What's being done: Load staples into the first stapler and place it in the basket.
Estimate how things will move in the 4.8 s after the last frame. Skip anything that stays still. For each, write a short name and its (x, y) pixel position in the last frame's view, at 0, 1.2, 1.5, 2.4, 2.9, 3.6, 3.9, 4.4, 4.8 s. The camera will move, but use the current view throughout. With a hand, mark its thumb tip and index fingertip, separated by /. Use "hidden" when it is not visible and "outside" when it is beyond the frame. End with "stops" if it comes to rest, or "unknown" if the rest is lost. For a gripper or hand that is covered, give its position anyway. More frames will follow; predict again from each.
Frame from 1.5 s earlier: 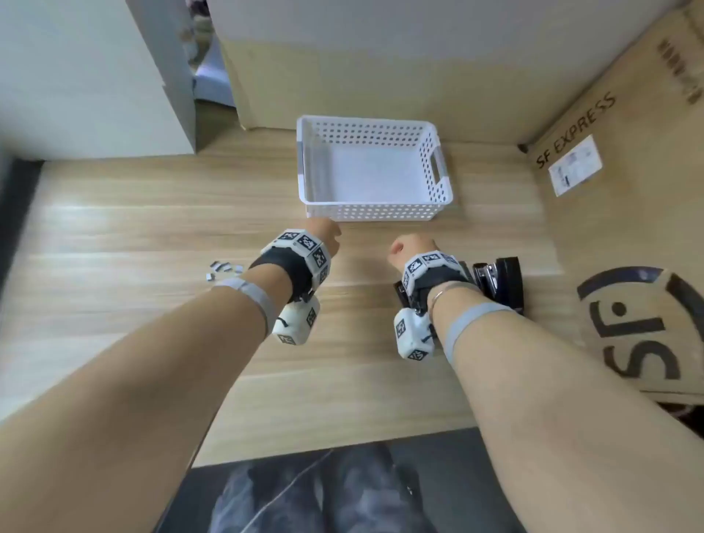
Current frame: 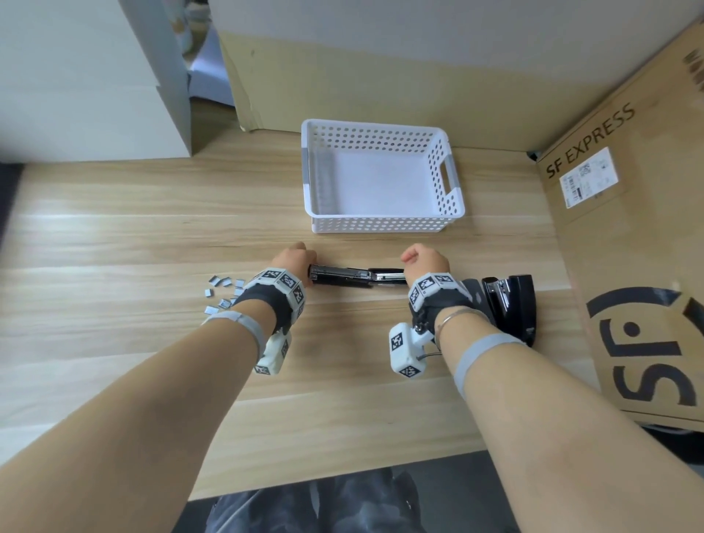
small silver staple strip: hidden hidden hidden (331, 258) (326, 273) (324, 273) (338, 275) hidden hidden
small silver staple strip: hidden hidden hidden hidden hidden hidden hidden (260, 312) (279, 301)
left hand: (308, 282)/(311, 264) (275, 281)/(273, 279) (319, 257)/(313, 256) (326, 258)/(323, 251) (317, 275)/(318, 266) (318, 278)/(317, 268) (316, 279)/(317, 268) (260, 311)/(263, 295) (276, 295)/(278, 294)
right hand: (420, 262)/(402, 258) (348, 257)/(328, 260) (314, 270)/(318, 255) (332, 263)/(334, 259) (334, 276)/(333, 272) (334, 269)/(334, 272) (353, 275)/(347, 271) (335, 265)/(319, 267) (334, 265)/(321, 269)

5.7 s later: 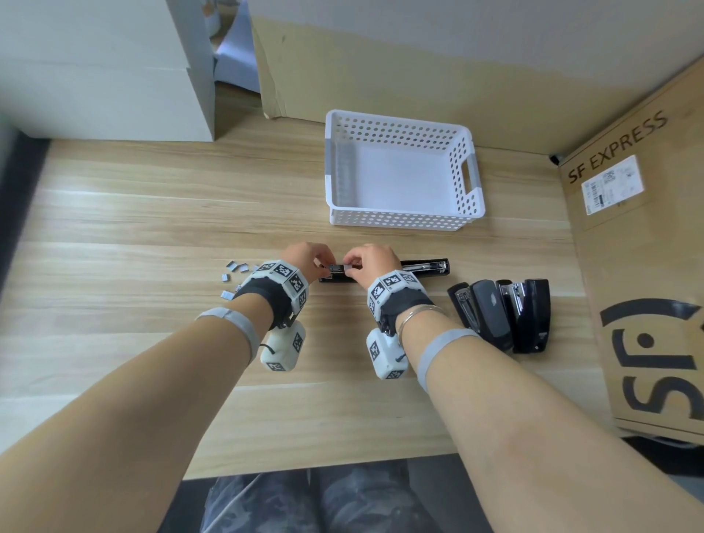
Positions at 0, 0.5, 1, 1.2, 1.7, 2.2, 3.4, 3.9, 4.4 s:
small silver staple strip: hidden hidden hidden (286, 302) (326, 267) (349, 261) (354, 268) hidden hidden
small silver staple strip: hidden hidden hidden hidden hidden hidden hidden (263, 278) (329, 255)
left hand: (327, 271)/(331, 263) (329, 271)/(331, 262) (292, 297)/(297, 281) (291, 304)/(290, 294) (322, 270)/(325, 265) (326, 264)/(331, 256) (308, 270)/(315, 256) (255, 273)/(260, 266) (327, 260)/(326, 254)
right hand: (347, 267)/(343, 263) (344, 265)/(345, 264) (361, 255)/(349, 256) (358, 255)/(344, 256) (329, 273)/(330, 265) (352, 259)/(350, 257) (362, 262)/(355, 262) (354, 259)/(339, 263) (329, 264)/(331, 254)

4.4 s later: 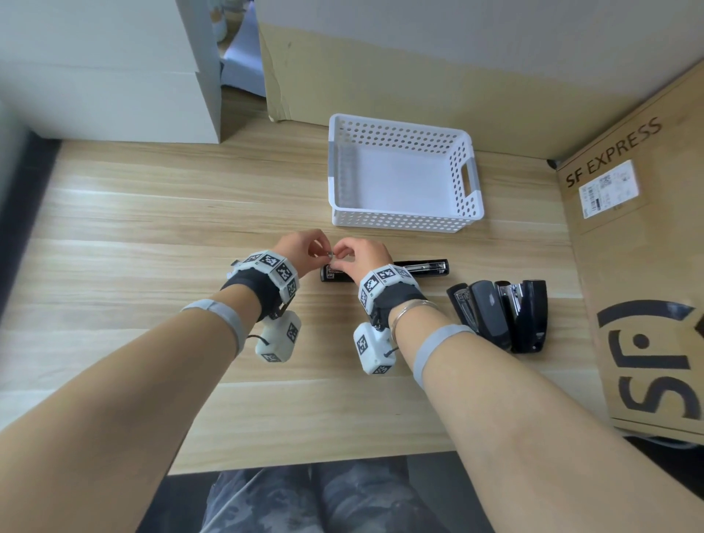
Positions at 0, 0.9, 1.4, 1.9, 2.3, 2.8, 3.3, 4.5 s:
small silver staple strip: (331, 255) (343, 268) (341, 268) hidden hidden hidden hidden hidden
small silver staple strip: hidden hidden hidden hidden hidden (336, 253) (342, 267) (348, 270)
left hand: (329, 260)/(328, 253) (325, 266)/(328, 262) (318, 265)/(327, 262) (261, 277)/(274, 264) (283, 274)/(286, 270) (332, 258)/(332, 248) (322, 278)/(327, 262) (321, 275)/(329, 261)
right hand: (332, 263)/(333, 254) (343, 271)/(344, 264) (349, 267)/(347, 267) (356, 252)/(344, 257) (357, 250)/(347, 256) (333, 260)/(337, 252) (340, 267)/(339, 265) (354, 263)/(354, 266)

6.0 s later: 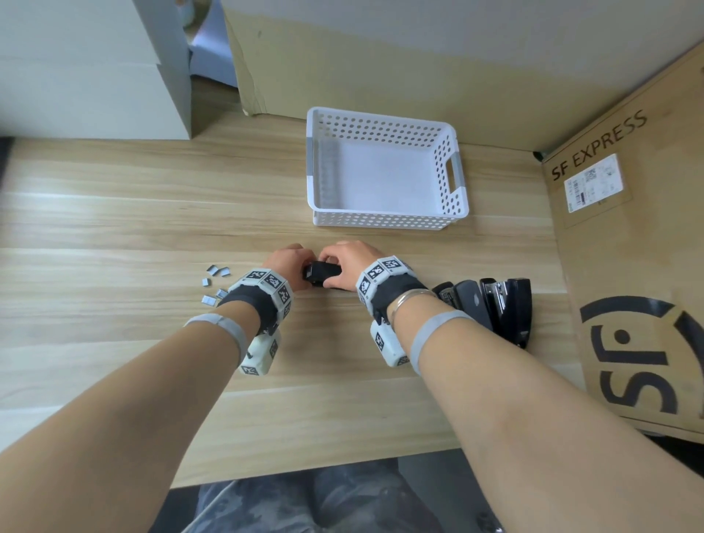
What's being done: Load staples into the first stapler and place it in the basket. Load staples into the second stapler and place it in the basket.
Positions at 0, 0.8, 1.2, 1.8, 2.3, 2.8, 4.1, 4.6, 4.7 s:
slim black stapler: (327, 274) (337, 182) (346, 150) (334, 163) (334, 172) stops
dark gray stapler: (465, 311) (465, 311) (465, 311) (465, 311) (465, 311) (465, 311) (375, 289) (397, 287) (398, 287)
left hand: (309, 281)/(311, 263) (311, 177)/(330, 152) (312, 153)/(309, 138) (314, 153)/(311, 137) (323, 180)/(327, 177) (355, 264)/(358, 262) (323, 298)/(323, 274) stops
right hand: (325, 283)/(322, 265) (348, 216)/(355, 201) (343, 182)/(352, 179) (319, 182)/(344, 176) (400, 193)/(399, 204) (459, 297)/(463, 282) (402, 278)/(410, 261) (451, 296)/(464, 270) (464, 284)/(467, 253)

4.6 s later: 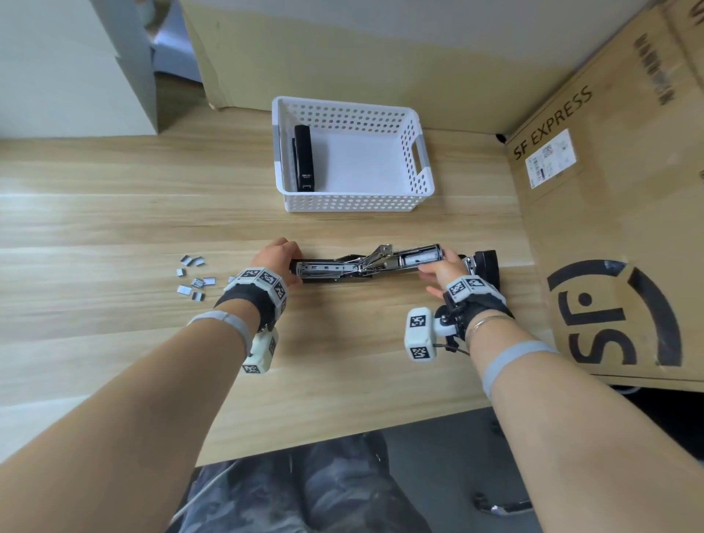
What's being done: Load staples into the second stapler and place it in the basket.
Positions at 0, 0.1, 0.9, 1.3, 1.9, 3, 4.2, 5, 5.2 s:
small silver staple strip: hidden hidden hidden (299, 259) (319, 244) (312, 267) hidden hidden hidden
left hand: (300, 281)/(298, 257) (300, 282)/(298, 257) (236, 280)/(240, 277) (301, 268)/(297, 262) (305, 253)/(317, 244) (305, 271)/(306, 258) (206, 278)/(219, 267) (314, 247)/(310, 247) (306, 259)/(308, 249)
right hand: (421, 270)/(433, 245) (432, 256)/(434, 227) (327, 233)/(307, 237) (301, 261)/(299, 252) (316, 247)/(318, 239) (322, 269)/(319, 259) (334, 250)/(317, 252) (310, 253)/(312, 242) (318, 259)/(316, 253)

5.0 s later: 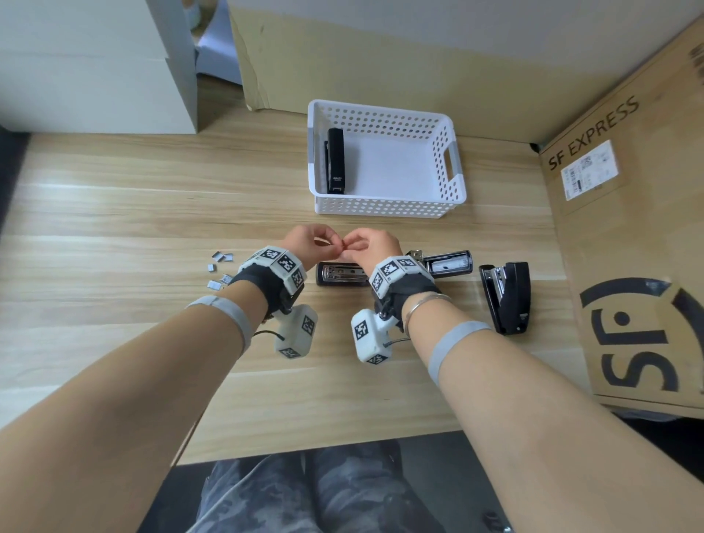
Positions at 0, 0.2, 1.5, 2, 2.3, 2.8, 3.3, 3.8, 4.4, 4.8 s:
small silver staple strip: hidden hidden hidden hidden hidden (264, 264) (318, 257) (331, 251) (339, 270) hidden
left hand: (343, 250)/(341, 249) (334, 261)/(337, 251) (319, 267)/(321, 256) (226, 255)/(235, 245) (232, 256)/(246, 243) (250, 262)/(257, 257) (308, 260)/(310, 252) (326, 261)/(332, 246) (327, 274)/(330, 265) (313, 268)/(322, 259)
right hand: (339, 255)/(341, 244) (346, 262)/(344, 256) (370, 264)/(356, 263) (355, 262)/(339, 261) (359, 263)/(344, 263) (356, 264)/(338, 265) (327, 266)/(325, 256) (331, 257)/(332, 250) (350, 270)/(342, 263) (347, 265)/(344, 262)

